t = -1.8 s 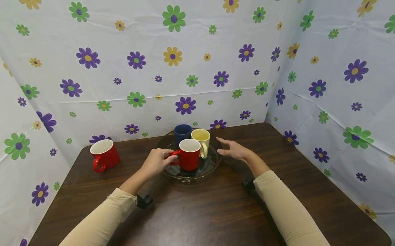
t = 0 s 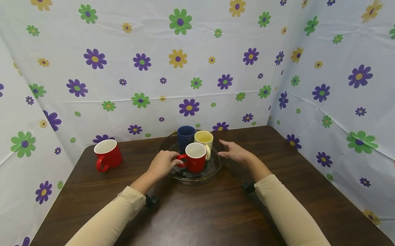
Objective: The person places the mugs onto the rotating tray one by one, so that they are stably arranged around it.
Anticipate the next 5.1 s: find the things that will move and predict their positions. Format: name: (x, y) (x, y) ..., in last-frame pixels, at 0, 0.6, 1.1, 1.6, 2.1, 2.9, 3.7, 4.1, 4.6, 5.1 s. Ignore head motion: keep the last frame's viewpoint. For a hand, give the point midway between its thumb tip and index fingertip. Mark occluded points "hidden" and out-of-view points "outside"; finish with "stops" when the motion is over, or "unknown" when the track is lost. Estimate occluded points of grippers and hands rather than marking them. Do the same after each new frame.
left hand: (182, 163) (182, 163) (183, 164) (173, 151) (127, 144) (96, 163) (96, 167) stops

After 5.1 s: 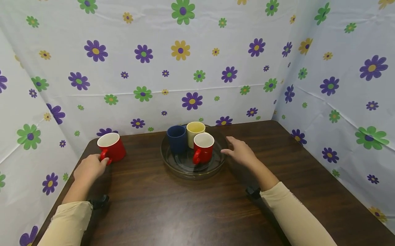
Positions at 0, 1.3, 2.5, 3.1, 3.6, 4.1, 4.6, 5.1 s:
red mug with white interior: (112, 148) (112, 148) (113, 147) (114, 147) (114, 147) (114, 147) (115, 148) (119, 144)
left hand: (101, 163) (101, 162) (106, 158) (106, 157) (109, 158) (109, 157) (108, 156) (110, 153)

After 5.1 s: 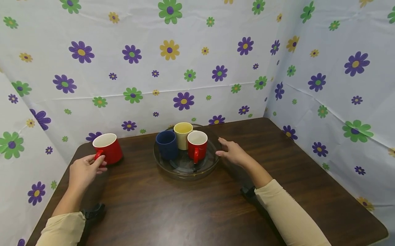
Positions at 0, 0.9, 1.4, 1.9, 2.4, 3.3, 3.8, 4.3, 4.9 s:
red mug with white interior: (108, 148) (114, 144) (119, 142) (122, 141) (127, 141) (139, 140) (150, 141) (163, 143) (175, 145)
left hand: (101, 157) (105, 153) (109, 151) (111, 151) (114, 151) (125, 151) (136, 151) (149, 153) (161, 153)

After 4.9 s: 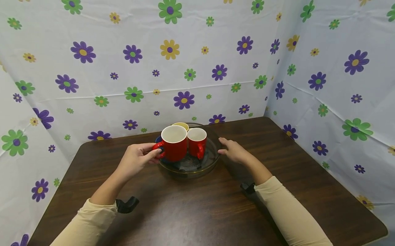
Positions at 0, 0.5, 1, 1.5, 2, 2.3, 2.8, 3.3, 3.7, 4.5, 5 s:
red mug with white interior: (175, 143) (184, 144) (186, 148) (189, 150) (188, 151) (188, 153) stops
left hand: (160, 151) (169, 152) (172, 156) (176, 158) (176, 158) (176, 158) (175, 158) (173, 158) (170, 157) (173, 160) (163, 157)

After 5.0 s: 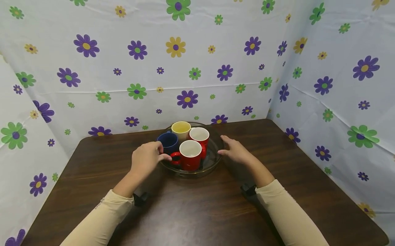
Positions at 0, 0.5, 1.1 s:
right hand: (219, 144) (208, 146) (205, 147)

